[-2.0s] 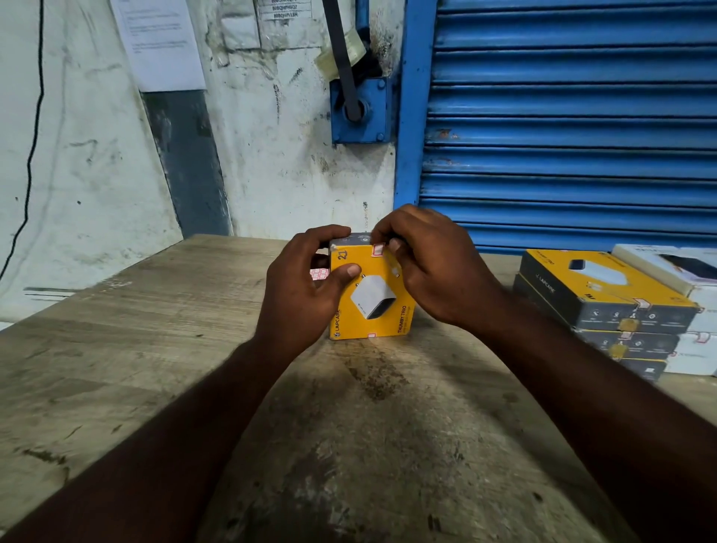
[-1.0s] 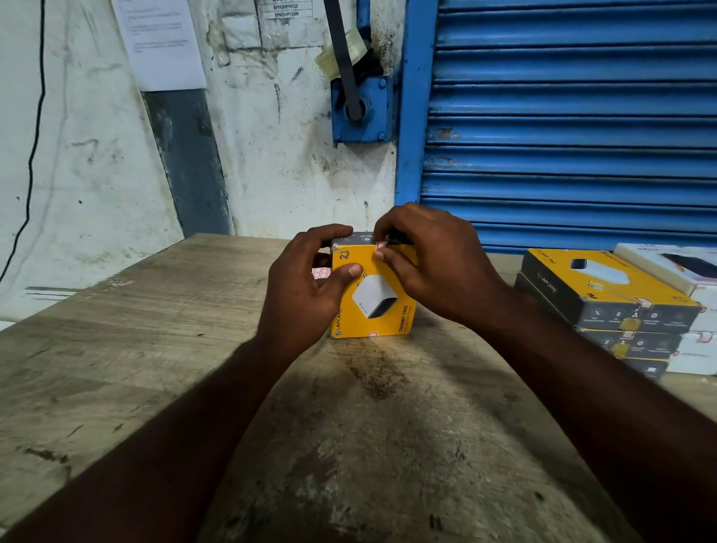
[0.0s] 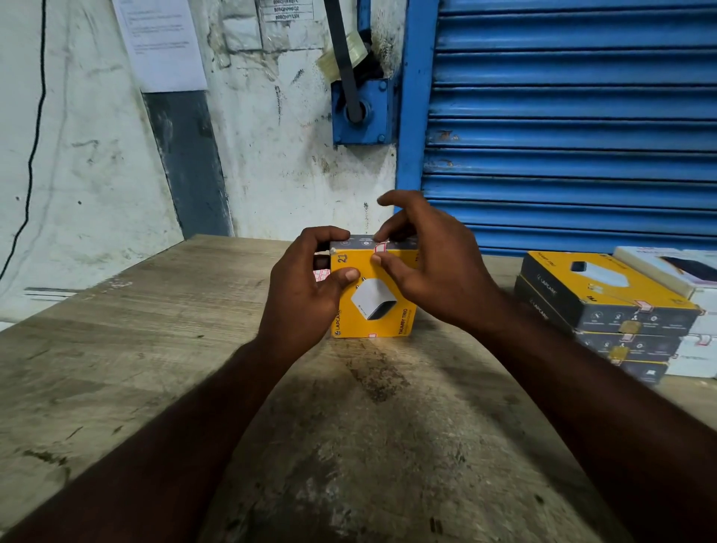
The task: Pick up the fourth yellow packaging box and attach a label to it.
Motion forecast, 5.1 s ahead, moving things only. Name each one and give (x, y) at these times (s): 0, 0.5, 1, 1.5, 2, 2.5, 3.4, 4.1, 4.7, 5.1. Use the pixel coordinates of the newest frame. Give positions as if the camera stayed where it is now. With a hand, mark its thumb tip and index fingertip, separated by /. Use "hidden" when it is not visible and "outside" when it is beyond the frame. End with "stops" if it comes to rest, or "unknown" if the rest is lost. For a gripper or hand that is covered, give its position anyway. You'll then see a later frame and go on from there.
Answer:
left hand: (352, 268)/(344, 234) (353, 266)/(341, 233) (355, 262)/(342, 234) (377, 257)/(342, 232) (377, 258)/(343, 227) (376, 257)/(344, 228) (355, 262)/(344, 228) stops
right hand: (373, 256)/(379, 202) (377, 253)/(388, 227) (380, 252)/(387, 230) (403, 261)/(387, 240) (396, 253)/(386, 240) (393, 256)/(387, 239) (377, 252)/(390, 234) stops

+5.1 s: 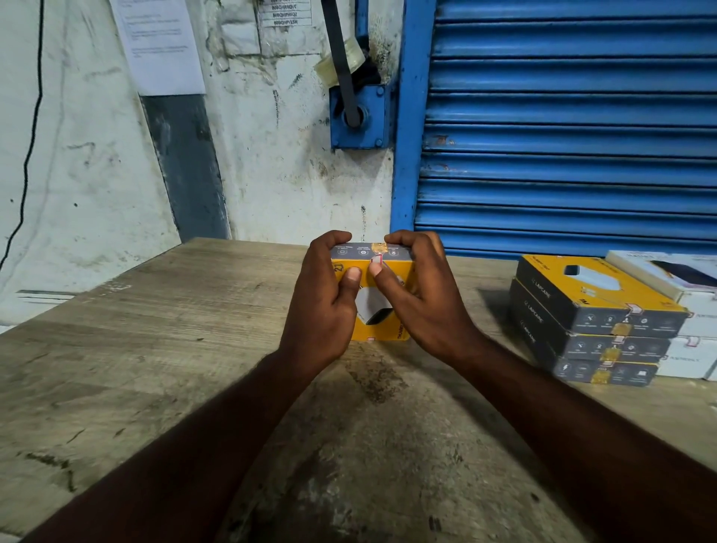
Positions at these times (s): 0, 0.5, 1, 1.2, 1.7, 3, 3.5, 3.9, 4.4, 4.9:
small red and white label: (378, 259) (377, 259) (377, 267) (378, 267) (374, 267) hidden (367, 283) (373, 284) stops
left hand: (353, 265)/(345, 234) (354, 263)/(345, 233) (373, 267)/(348, 235) (377, 269)/(349, 236) (368, 269)/(340, 235) (362, 273)/(336, 236) (338, 248)/(347, 244) (355, 261)/(353, 241) (374, 278)/(353, 241) (351, 285)/(356, 245)
right hand: (377, 260)/(388, 236) (380, 259)/(387, 238) (396, 269)/(392, 237) (396, 271)/(392, 240) (392, 269)/(389, 243) (382, 295)/(381, 256) (365, 284)/(380, 251) (380, 277)/(382, 252) (390, 273)/(385, 253) (391, 278)/(387, 253)

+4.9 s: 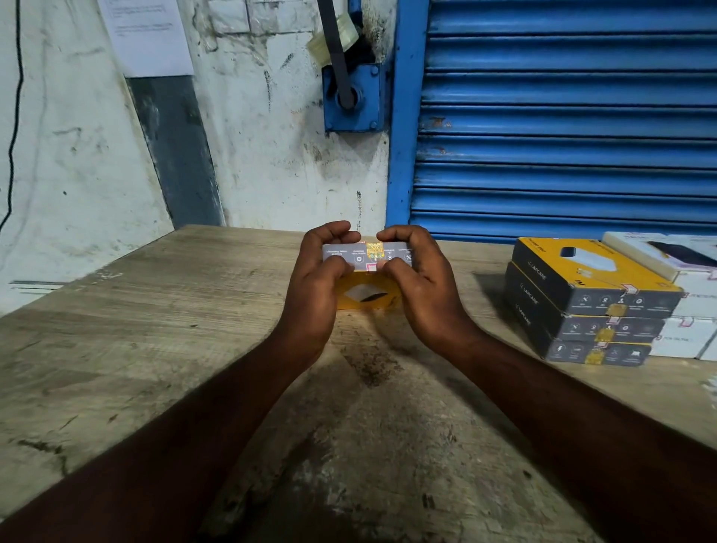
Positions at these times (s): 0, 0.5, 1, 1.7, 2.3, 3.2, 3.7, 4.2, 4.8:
yellow charger box: (366, 274) (366, 275) (367, 274) (367, 274) (370, 279) (368, 278) (366, 270) (383, 275) (484, 243)
small red and white label: (371, 268) (371, 268) (366, 267) (374, 257) (373, 247) (370, 248) (366, 222) (375, 225) hidden
left hand: (344, 269)/(350, 228) (348, 266)/(349, 227) (355, 255)/(345, 221) (377, 272)/(352, 216) (362, 274)/(343, 211) (350, 247)/(342, 216) (339, 265)/(345, 246) (343, 262)/(352, 261) (450, 226)/(445, 241)
right hand: (385, 261)/(381, 236) (388, 259)/(381, 237) (372, 258)/(379, 235) (394, 235)/(383, 228) (372, 248)/(385, 222) (380, 236)/(389, 226) (400, 256)/(409, 255) (422, 252)/(416, 256) (518, 208)/(530, 230)

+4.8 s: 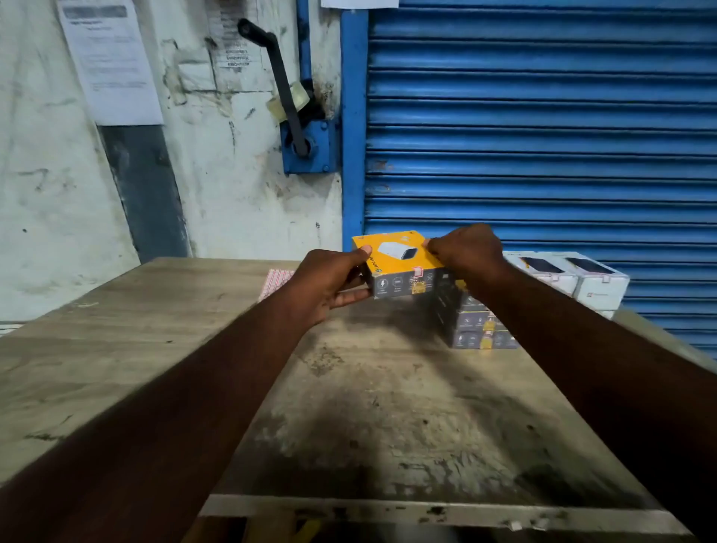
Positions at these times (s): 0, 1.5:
yellow charger box: (400, 262) (485, 263)
left hand: (371, 250)/(370, 261) (457, 246)/(452, 258)
right hand: (423, 236)/(434, 251) (504, 247)/(519, 246)

